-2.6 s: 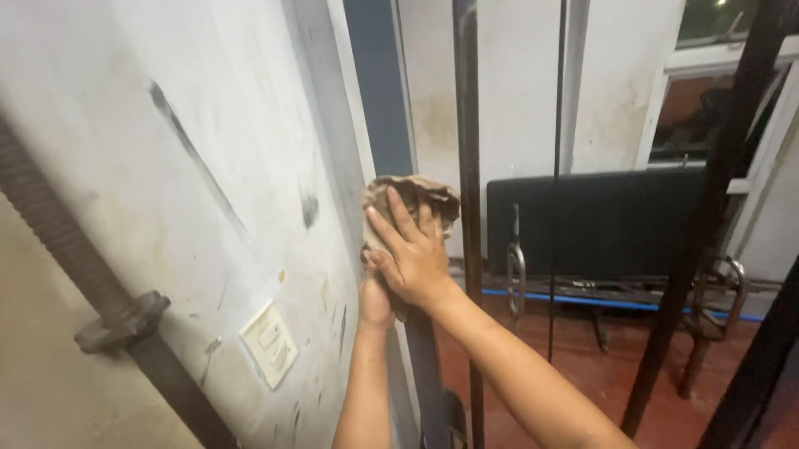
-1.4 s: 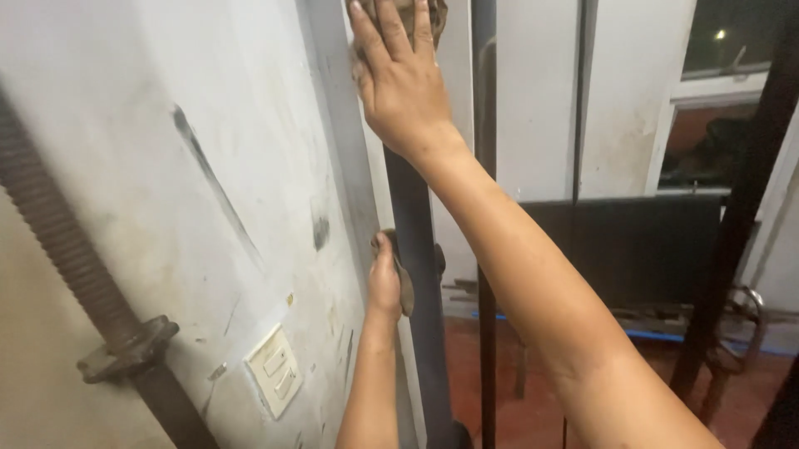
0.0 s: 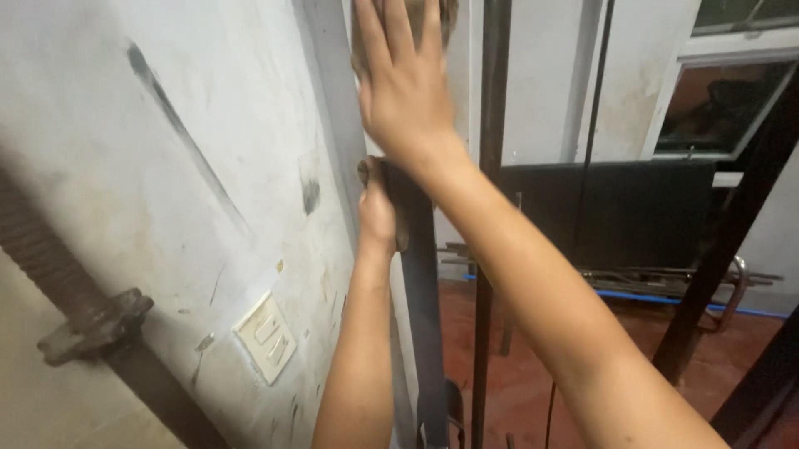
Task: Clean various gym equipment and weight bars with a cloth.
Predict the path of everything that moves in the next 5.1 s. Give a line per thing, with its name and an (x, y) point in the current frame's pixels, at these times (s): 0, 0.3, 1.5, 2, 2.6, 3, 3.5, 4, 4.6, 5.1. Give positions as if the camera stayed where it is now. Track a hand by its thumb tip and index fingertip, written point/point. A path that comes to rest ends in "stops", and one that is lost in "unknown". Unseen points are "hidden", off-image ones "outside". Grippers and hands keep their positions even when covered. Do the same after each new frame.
stained beige cloth: (406, 27) (410, 55) outside outside (428, 175) (437, 277) (441, 343) (447, 337) (450, 431) outside
dirty brownish cloth: (390, 206) (385, 208) (391, 175) (391, 118) (384, 197) (398, 279) (411, 354) (406, 349) (426, 434) outside
left hand: (369, 159)/(403, 157) (375, 169)/(393, 158) (365, 114)/(396, 101) (353, 44)/(405, 31) (378, 189)/(416, 169) (392, 282)/(422, 268) (403, 349)/(413, 340) (402, 354)/(412, 337) (431, 439)/(426, 435) outside
right hand: (366, 73)/outside (374, 122)/(357, 55) (378, 87)/(361, 21) (379, 69)/(367, 6) (401, 210)/(421, 159) (415, 302)/(442, 267) (423, 377)/(438, 341) (426, 368)/(450, 339) outside/(459, 421) outside/(409, 445)

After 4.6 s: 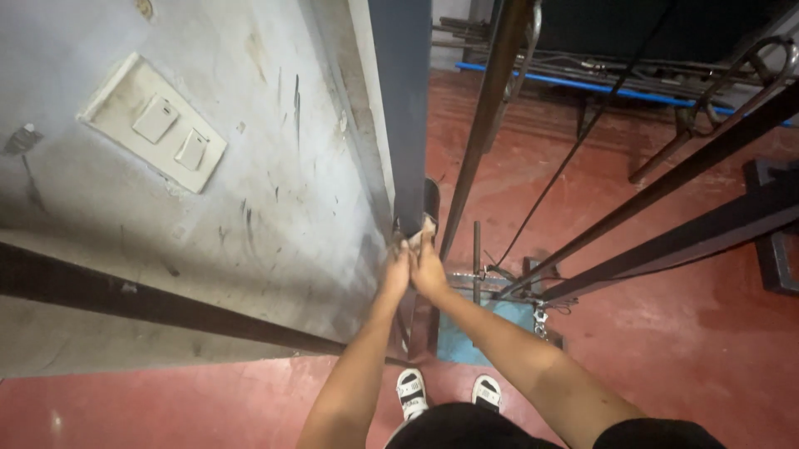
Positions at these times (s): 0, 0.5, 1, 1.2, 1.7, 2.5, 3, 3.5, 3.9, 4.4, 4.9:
stained beige cloth: (422, 234) (410, 251) (414, 266) (418, 265) (413, 267) (424, 276) (427, 280) (420, 267) (426, 265) (426, 279) (425, 275)
dirty brownish cloth: (398, 237) (375, 257) (387, 269) (392, 262) (390, 263) (406, 276) (407, 285) (401, 276) (402, 293) (401, 284) (398, 279)
left hand: (403, 241)/(399, 237) (389, 256)/(386, 251) (400, 273)/(390, 265) (420, 278)/(395, 261) (400, 261)/(390, 255) (443, 301)/(419, 272) (443, 319)/(423, 290) (408, 277)/(405, 267) (412, 301)/(403, 286) (418, 283)/(383, 275) (441, 273)/(416, 257)
right hand: (410, 251)/(431, 226) (385, 272)/(381, 246) (389, 295)/(382, 264) (400, 300)/(404, 262) (397, 287)/(395, 274) (414, 312)/(424, 279) (423, 319)/(418, 292) (409, 303)/(406, 275) (417, 305)/(403, 285) (416, 252)/(398, 242) (430, 232)/(414, 231)

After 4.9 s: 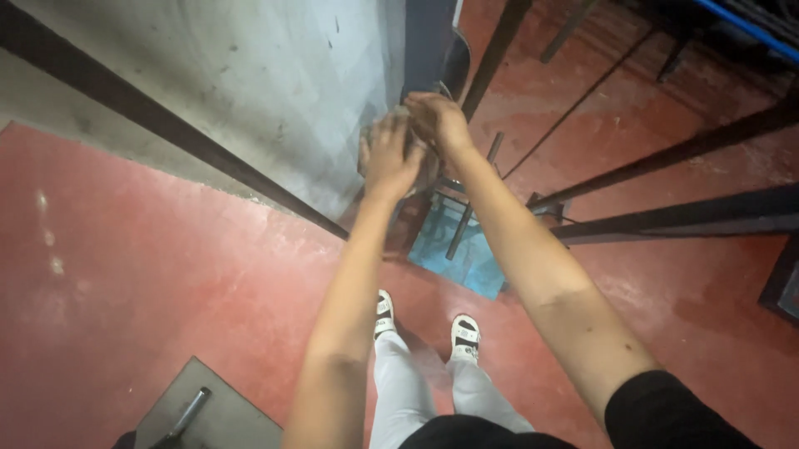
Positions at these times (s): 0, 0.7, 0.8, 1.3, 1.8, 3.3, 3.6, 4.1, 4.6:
stained beige cloth: (406, 147) hidden hidden hidden hidden hidden hidden (433, 173) hidden
dirty brownish cloth: (372, 140) (376, 170) (376, 174) (371, 188) (366, 198) (363, 165) (361, 179) hidden hidden
left hand: (423, 151)/(403, 122) (400, 166)/(372, 149) (388, 176)/(359, 162) (387, 192)/(361, 188) (373, 199)/(365, 189) (355, 171)/(350, 155) (361, 194)/(356, 175) (414, 176)/(388, 152) (440, 178)/(395, 154)
right hand: (430, 97)/(412, 91) (360, 163)/(351, 154) (364, 161)/(359, 152) (358, 200)/(354, 175) (369, 196)/(366, 166) (383, 153)/(388, 141) (381, 178)/(407, 150) (448, 164)/(456, 146) (405, 176)/(391, 158)

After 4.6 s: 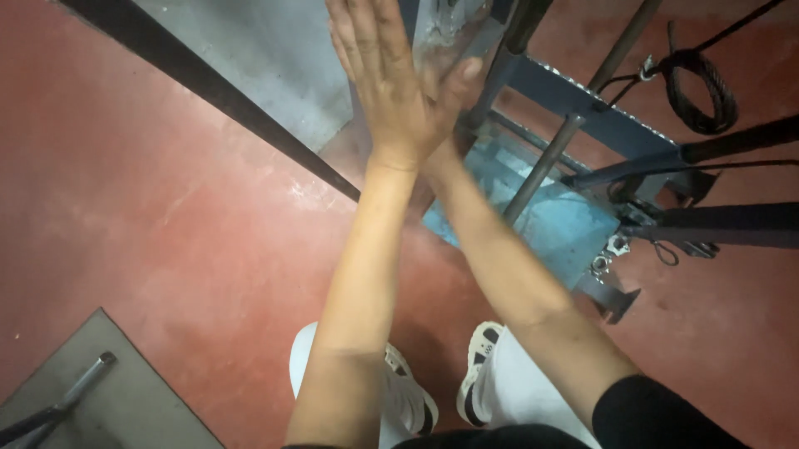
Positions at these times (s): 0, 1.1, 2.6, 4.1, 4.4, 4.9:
stained beige cloth: hidden (418, 76) outside hidden hidden hidden
long steel barbell with collar: (225, 97) (225, 97) (225, 97) (225, 97) (225, 97) outside
left hand: (472, 63)/outside (407, 67)/(357, 28) outside unknown
right hand: (411, 77)/(391, 47) (424, 39)/(411, 37) outside unknown

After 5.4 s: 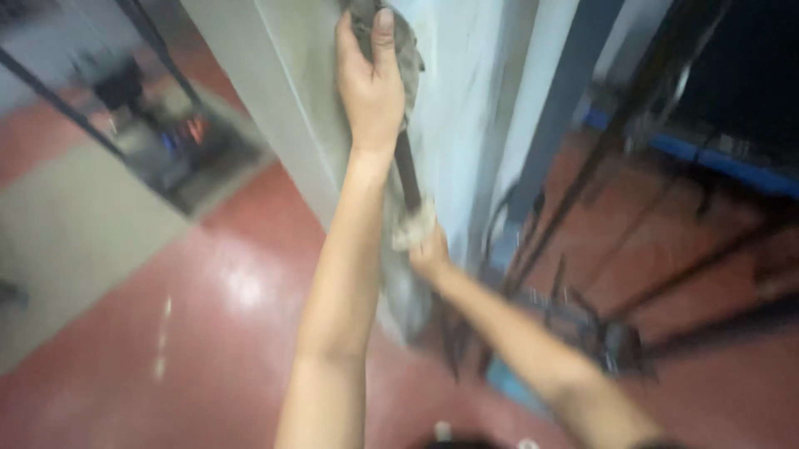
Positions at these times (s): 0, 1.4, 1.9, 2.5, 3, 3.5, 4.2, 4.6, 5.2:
stained beige cloth: (413, 227) (423, 217) (444, 264) (465, 312) (484, 353) hidden hidden hidden hidden
dirty brownish cloth: (397, 56) (416, 169) (433, 259) (468, 290) (495, 320) (542, 369) outside outside outside
long steel barbell with collar: (407, 175) (407, 163) (415, 242) (446, 273) (469, 294) (520, 334) outside outside outside
left hand: (386, 32)/(360, 16) (413, 153)/(397, 142) (430, 240)/(422, 238) (469, 270)/(459, 274) (498, 295)/(490, 298) (554, 348)/(540, 347) outside outside outside
right hand: (413, 232)/(415, 208) (417, 223)/(407, 201) (420, 291)/(419, 284) (444, 323)/(442, 302) (460, 359)/(465, 341) (504, 363)/(512, 344) outside outside outside

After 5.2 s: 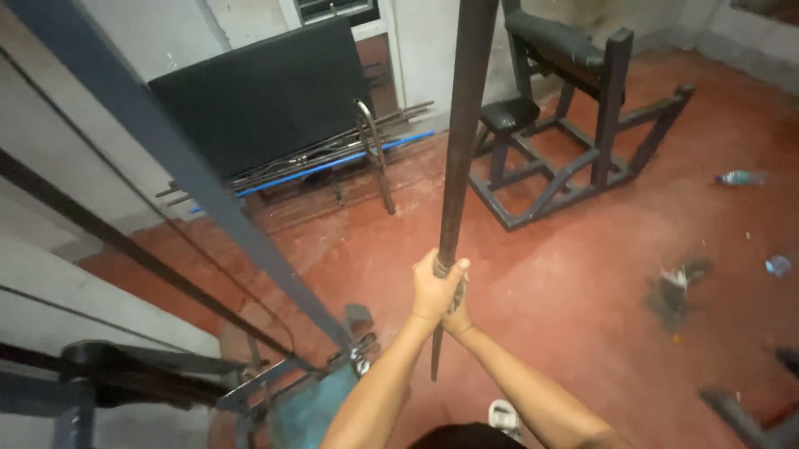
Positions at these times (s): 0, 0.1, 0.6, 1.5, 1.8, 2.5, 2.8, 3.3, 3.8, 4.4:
stained beige cloth: hidden hidden hidden (386, 118) (356, 96) (301, 70) (258, 73) (263, 110) (276, 146) (273, 151)
dirty brownish cloth: (457, 289) (470, 276) (474, 179) (382, 100) (347, 79) (287, 62) (243, 71) (244, 112) (263, 153) (262, 165)
long steel barbell with collar: (446, 262) (454, 253) (451, 173) (365, 106) (334, 84) (283, 66) (244, 73) (253, 113) (270, 150) (273, 158)
left hand: (468, 266)/(457, 273) (476, 244)/(464, 251) (475, 158)/(466, 167) (372, 87)/(372, 96) (329, 66)/(337, 74) (261, 53)/(275, 59) (214, 62)/(229, 67) (224, 114)/(234, 107) (240, 151)/(250, 143) (239, 166)/(248, 155)
right hand: (430, 295)/(434, 288) (436, 274)/(439, 265) (445, 207)/(446, 191) (378, 126)/(371, 117) (349, 101)/(346, 100) (301, 75)/(302, 79) (261, 76)/(262, 80) (265, 114)/(269, 115) (280, 147)/(283, 146) (277, 154)/(279, 152)

